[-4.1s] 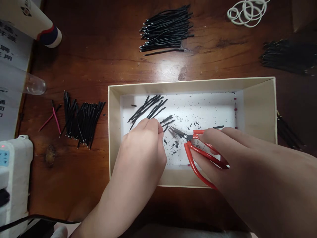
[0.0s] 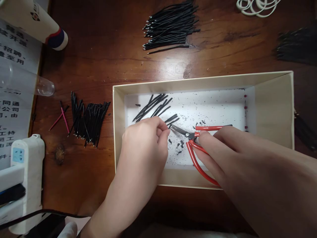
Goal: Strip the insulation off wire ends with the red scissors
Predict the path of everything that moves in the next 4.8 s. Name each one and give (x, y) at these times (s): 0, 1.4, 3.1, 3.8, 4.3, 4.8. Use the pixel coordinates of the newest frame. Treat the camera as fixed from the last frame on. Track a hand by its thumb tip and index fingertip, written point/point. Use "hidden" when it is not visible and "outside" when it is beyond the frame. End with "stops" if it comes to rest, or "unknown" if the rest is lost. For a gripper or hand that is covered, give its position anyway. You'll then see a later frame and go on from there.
red-handled scissors: hidden hidden (197, 144) (193, 141) (220, 140) (211, 146)
left hand: (163, 130)/(166, 137) (164, 131)/(166, 137) (164, 130)/(165, 137) (163, 131)/(166, 137) (163, 135)/(167, 139) (164, 139)/(167, 142)

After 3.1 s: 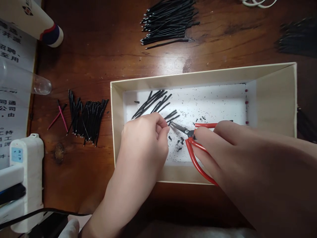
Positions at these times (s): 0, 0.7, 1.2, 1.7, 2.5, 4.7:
red-handled scissors: (197, 140) (193, 136) (220, 136) (212, 142) (209, 125) hidden
left hand: (164, 127)/(165, 134) (162, 128)/(166, 134) (163, 132)/(167, 136) (164, 136)/(167, 139) (164, 126)/(166, 126) (164, 126)/(166, 130)
right hand: (225, 153)/(213, 163) (214, 156)/(199, 166) (218, 139)/(224, 131) (217, 146)/(215, 140) (207, 123)/(207, 122) unknown

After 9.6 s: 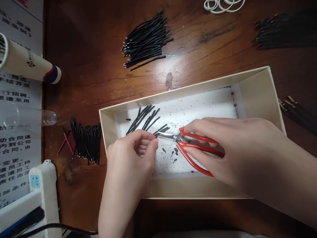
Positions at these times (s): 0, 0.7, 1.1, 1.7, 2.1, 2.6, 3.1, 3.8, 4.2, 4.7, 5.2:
red-handled scissors: (191, 144) (191, 143) (196, 140) (197, 128) (203, 152) (206, 154) (207, 151) (206, 150) (205, 150) (213, 144) (206, 123)
short black insulated wire: (157, 136) (156, 136) (157, 136) (146, 186) (145, 184) (148, 172) (147, 171) (146, 171) (147, 172) (148, 171) (146, 167)
left hand: (156, 139)/(157, 146) (157, 140)/(156, 145) (159, 139)/(157, 143) (157, 158)/(150, 159) (157, 155)/(150, 153) (157, 146)/(151, 145) (157, 145)/(150, 143) (157, 146)/(150, 145) (158, 147)/(151, 146) (158, 144)/(153, 143) (160, 152)/(167, 157)
right hand: (192, 141)/(192, 144) (192, 142)/(194, 148) (190, 139)/(190, 139) (200, 130)/(193, 122) (209, 146)/(200, 150) (207, 149)/(197, 148) (211, 147)/(197, 146) (213, 146)/(200, 143) (207, 147)/(200, 145) (213, 142)/(206, 138) (190, 156)/(178, 163)

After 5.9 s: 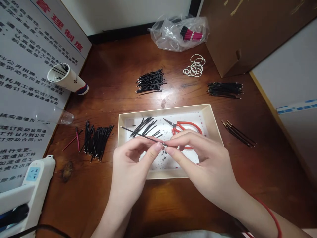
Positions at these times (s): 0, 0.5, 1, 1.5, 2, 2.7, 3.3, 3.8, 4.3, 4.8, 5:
short black insulated wire: (144, 136) (148, 135) (161, 136) (163, 137) (156, 136) (162, 137) (157, 137) (158, 136) (159, 136) (157, 140) (158, 141)
left hand: (162, 142)/(162, 147) (160, 143)/(162, 151) (164, 149)/(166, 156) (164, 149)/(167, 154) (163, 147)/(165, 152) (164, 149)/(168, 153) (166, 149)/(167, 154) (165, 148)/(167, 154) (165, 148)/(168, 153) (172, 151)/(171, 155) (174, 153)/(173, 156)
right hand: (169, 145)/(167, 152) (171, 149)/(167, 155) (174, 153)/(172, 163) (173, 152)/(172, 164) (172, 151)/(171, 160) (173, 152)/(171, 161) (173, 153)/(172, 161) (173, 153)/(171, 160) (174, 151)/(175, 162) (177, 158)/(179, 166) (179, 160)/(179, 167)

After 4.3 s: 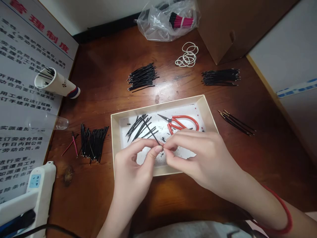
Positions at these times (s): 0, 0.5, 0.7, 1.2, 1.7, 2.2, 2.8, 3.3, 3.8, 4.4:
short black insulated wire: (152, 133) (149, 137) (149, 139) (146, 134) (145, 135) (155, 137) (159, 140) (146, 140) (131, 134) (131, 143)
left hand: (159, 145)/(163, 150) (166, 147)/(164, 151) (167, 149)/(166, 152) (162, 145)/(161, 151) (162, 146)/(162, 151) (160, 148)/(165, 151) (162, 150)/(168, 152) (160, 144)/(163, 146) (151, 138)/(153, 147) (155, 148)/(157, 150)
right hand: (168, 147)/(169, 158) (172, 154)/(172, 162) (173, 156)/(172, 163) (170, 146)/(168, 156) (170, 149)/(167, 158) (169, 148)/(166, 153) (172, 152)/(176, 160) (170, 145)/(170, 154) (179, 139)/(178, 152) (174, 147)/(180, 149)

